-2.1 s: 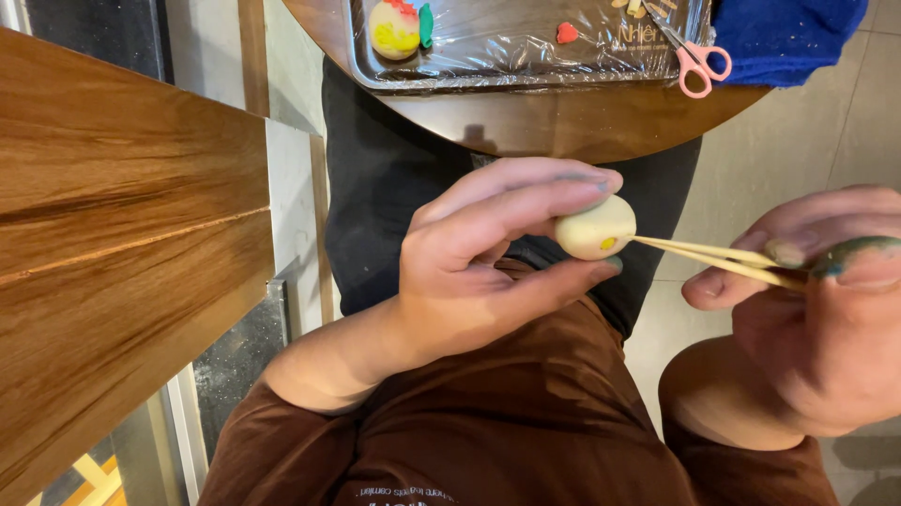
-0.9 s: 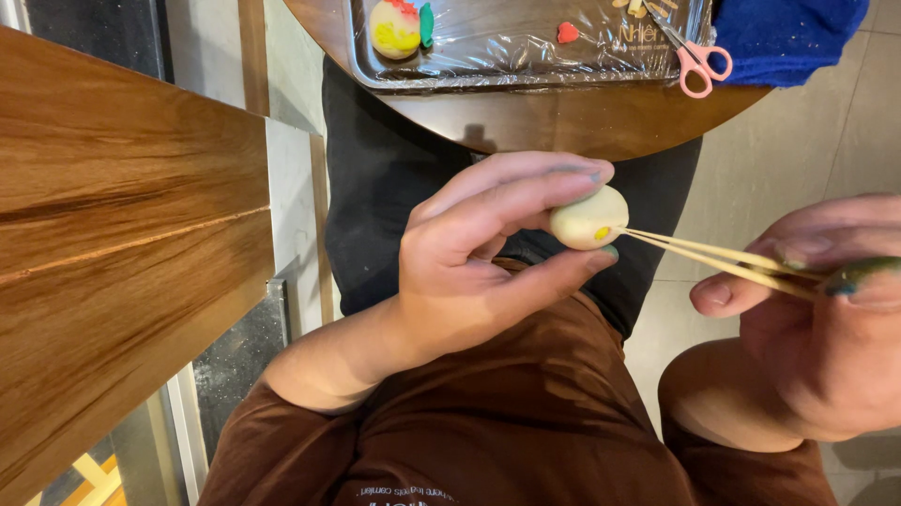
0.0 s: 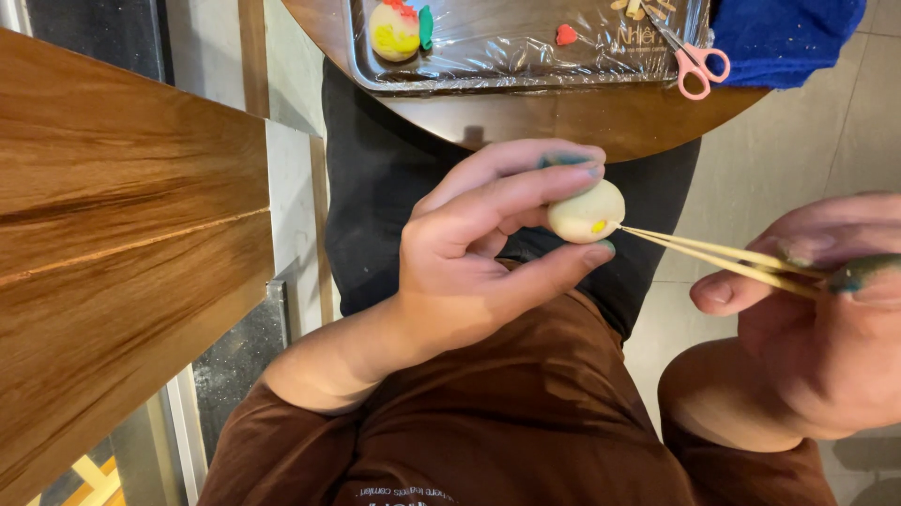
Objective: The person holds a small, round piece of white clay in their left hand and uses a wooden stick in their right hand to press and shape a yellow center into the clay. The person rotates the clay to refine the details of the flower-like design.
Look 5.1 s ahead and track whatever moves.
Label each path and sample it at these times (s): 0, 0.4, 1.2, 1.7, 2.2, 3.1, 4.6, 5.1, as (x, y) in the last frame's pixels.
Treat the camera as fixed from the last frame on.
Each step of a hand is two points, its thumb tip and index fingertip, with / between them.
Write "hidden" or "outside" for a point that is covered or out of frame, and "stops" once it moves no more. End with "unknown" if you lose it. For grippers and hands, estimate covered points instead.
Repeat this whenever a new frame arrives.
white clay ball with yellow center: (587, 212) (579, 197) (578, 156) (618, 192) (636, 203) (641, 211) (635, 213) (627, 202)
pair of pointed wooden sticks: (784, 274) (805, 268) (892, 113) (831, 282) (809, 291) (806, 298) (806, 302) (816, 299)
left hand: (603, 254)/(585, 175) (593, 244)/(579, 159) (597, 195)/(579, 112) (626, 228)/(628, 147) (644, 236)/(646, 158) (648, 249)/(653, 167) (646, 250)/(646, 172) (613, 247)/(626, 164)
right hand: (709, 246)/(792, 263) (877, 266)/(802, 272) (891, 62)/(867, 80) outside/(851, 254) (883, 316)/(832, 274) (863, 302)/(834, 281) (858, 311)/(841, 293) outside/(839, 276)

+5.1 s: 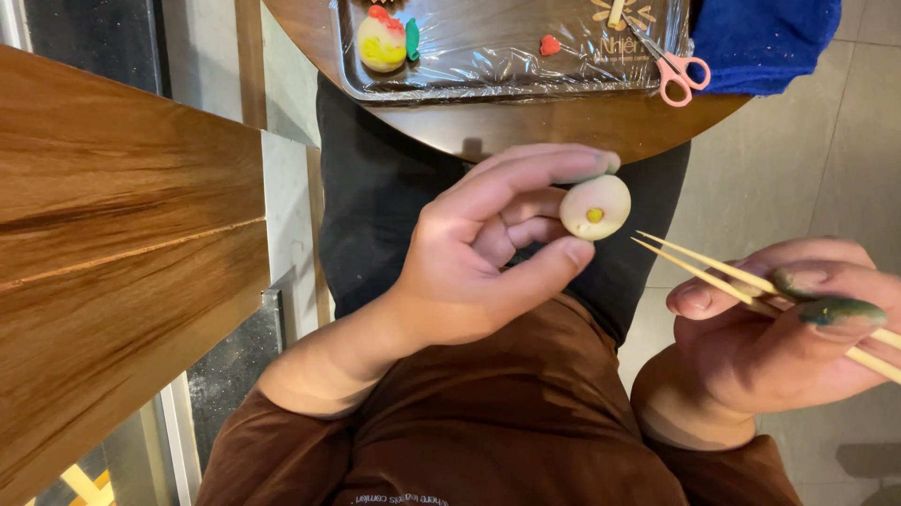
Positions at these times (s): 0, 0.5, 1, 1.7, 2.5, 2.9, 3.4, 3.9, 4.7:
white clay ball with yellow center: (595, 207) (587, 208) (580, 198) (592, 214) (591, 216) (590, 216) (580, 206) (568, 206) (581, 205)
pair of pointed wooden sticks: (780, 299) (769, 295) (753, 298) (759, 303) (754, 299) (760, 301) (771, 287) (768, 269) (761, 284)
left hand: (583, 250)/(593, 169) (601, 254)/(596, 167) (608, 252)/(591, 151) (610, 251)/(599, 179) (609, 255)/(596, 179) (608, 253)/(591, 182) (603, 232)/(577, 184) (595, 230)/(564, 182) (605, 227)/(580, 180)
right hand: (857, 307)/(803, 276) (840, 298)/(799, 276) (805, 315)/(772, 272) (772, 298)/(796, 284) (806, 310)/(769, 270) (788, 303)/(792, 287) (858, 295)/(782, 277) (805, 254)/(767, 247) (826, 297)/(782, 267)

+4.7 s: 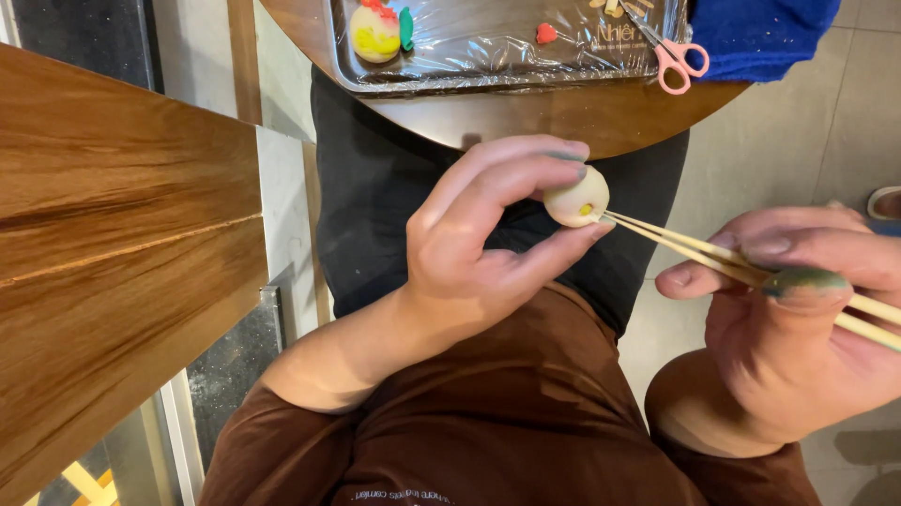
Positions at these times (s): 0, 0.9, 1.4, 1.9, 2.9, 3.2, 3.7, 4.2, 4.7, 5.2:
white clay ball with yellow center: (577, 197) (576, 198) (574, 199) (575, 201) (579, 210) (581, 212) (580, 215) (584, 219) (582, 219) (577, 213)
left hand: (602, 219)/(576, 172) (601, 220)/(575, 173) (598, 220)/(569, 174) (602, 224)/(571, 177) (606, 240)/(575, 181) (606, 244)/(575, 185) (607, 246)/(573, 184) (608, 251)/(578, 188) (606, 248)/(578, 187) (605, 237)/(573, 185)
right hand: (826, 287)/(781, 257) (819, 271)/(775, 250) (816, 274)/(770, 253) (812, 277)/(762, 255) (825, 272)/(766, 256) (828, 269)/(771, 255) (825, 255)/(766, 260) (837, 257)/(766, 268) (845, 263)/(766, 269) (850, 263)/(762, 272)

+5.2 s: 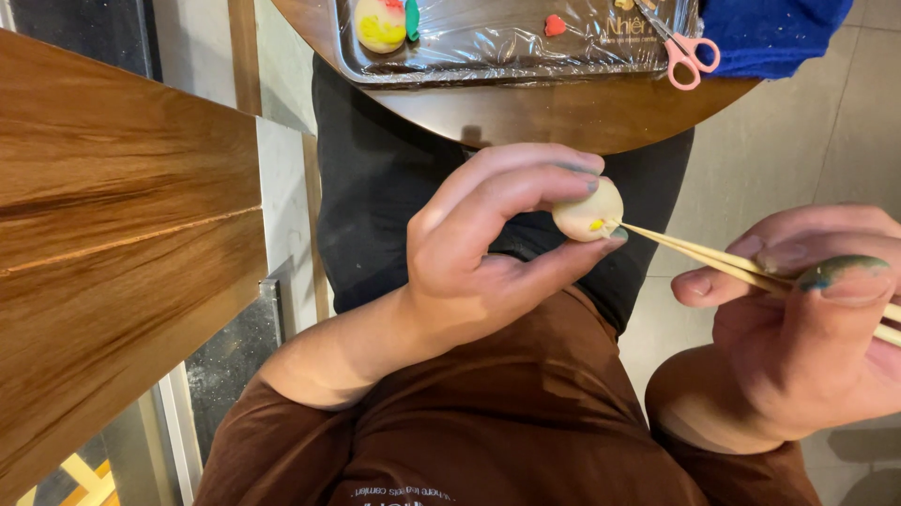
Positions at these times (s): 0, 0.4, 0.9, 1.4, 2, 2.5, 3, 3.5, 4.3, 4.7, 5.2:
white clay ball with yellow center: (588, 209) (586, 209) (586, 188) (583, 187) (586, 196) (586, 198) (584, 197) (580, 198) (557, 195) (655, 354) (602, 311)
pair of pointed wooden sticks: (774, 281) (773, 285) (797, 272) (775, 261) (757, 283) (756, 284) (754, 281) (758, 280) (765, 254) (688, 263) (680, 235)
left hand: (617, 234)/(586, 180) (613, 235)/(584, 180) (596, 235)/(591, 140) (597, 242)/(585, 145) (606, 232)/(593, 153) (608, 233)/(593, 158) (604, 237)/(587, 156) (606, 232)/(580, 166) (587, 231)/(555, 158) (650, 401)/(680, 325) (614, 364)/(618, 270)
right hand: (869, 265)/(775, 272) (863, 273)/(778, 270) (803, 218)/(810, 267) (853, 269)/(804, 241) (835, 297)/(777, 265) (827, 295)/(776, 265) (820, 295)/(774, 262) (830, 296)/(773, 270) (771, 217)/(731, 235) (588, 263)/(593, 262) (573, 255)/(571, 246)

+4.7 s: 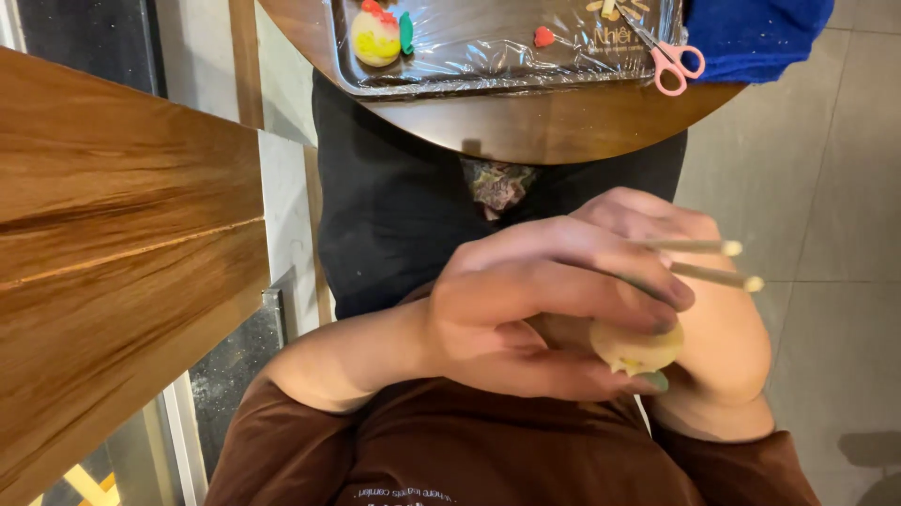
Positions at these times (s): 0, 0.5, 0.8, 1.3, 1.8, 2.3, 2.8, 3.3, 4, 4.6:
white clay ball with yellow center: (636, 342) (586, 303) (480, 145) (495, 130) (528, 162) (540, 176) (543, 179) (544, 181) (547, 187) (552, 193)
pair of pointed wooden sticks: (676, 259) (667, 232) (741, 47) (695, 17) (732, 211) (721, 226) (719, 229) (716, 230) (721, 235) (726, 237)
left hand: (634, 387)/(658, 313) (600, 354)/(600, 263) (516, 181)/(465, 115) (525, 172)/(489, 101) (547, 197)/(519, 134) (559, 203)/(535, 144) (564, 205)/(538, 147) (564, 207)/(538, 149) (569, 217)/(542, 157) (571, 232)/(547, 162)
right hand: (579, 261)/(584, 261) (564, 254)/(562, 246) (619, 15)/(615, 51) outside/(595, 30) (769, 191)/(724, 185) (771, 216)/(726, 206) (775, 221)/(727, 209) (760, 222)/(721, 210) (773, 232)/(728, 216) (791, 230)/(732, 220)

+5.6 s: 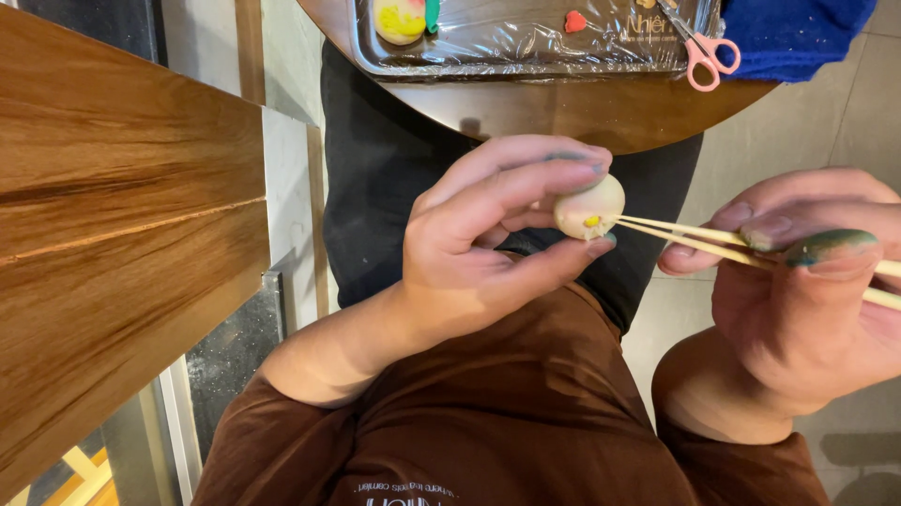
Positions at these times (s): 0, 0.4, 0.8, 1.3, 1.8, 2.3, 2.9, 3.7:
white clay ball with yellow center: (590, 207) (594, 211) (590, 206) (585, 197) (586, 199) (575, 176) (582, 171) (592, 193)
pair of pointed wooden sticks: (769, 254) (772, 256) (769, 263) (772, 272) (771, 274) (789, 266) (784, 248) (774, 278)
left hand: (600, 246)/(589, 172) (605, 251)/(593, 176) (607, 243)/(590, 169) (604, 236)/(582, 163) (603, 237)/(583, 163) (589, 220)/(574, 134) (604, 236)/(582, 129) (609, 232)/(589, 155)
right hand: (858, 252)/(772, 235) (859, 250)/(775, 239) (844, 270)/(769, 258) (864, 284)/(772, 262) (855, 289)/(775, 264) (885, 282)/(807, 267) (858, 263)/(806, 230) (840, 299)/(799, 249)

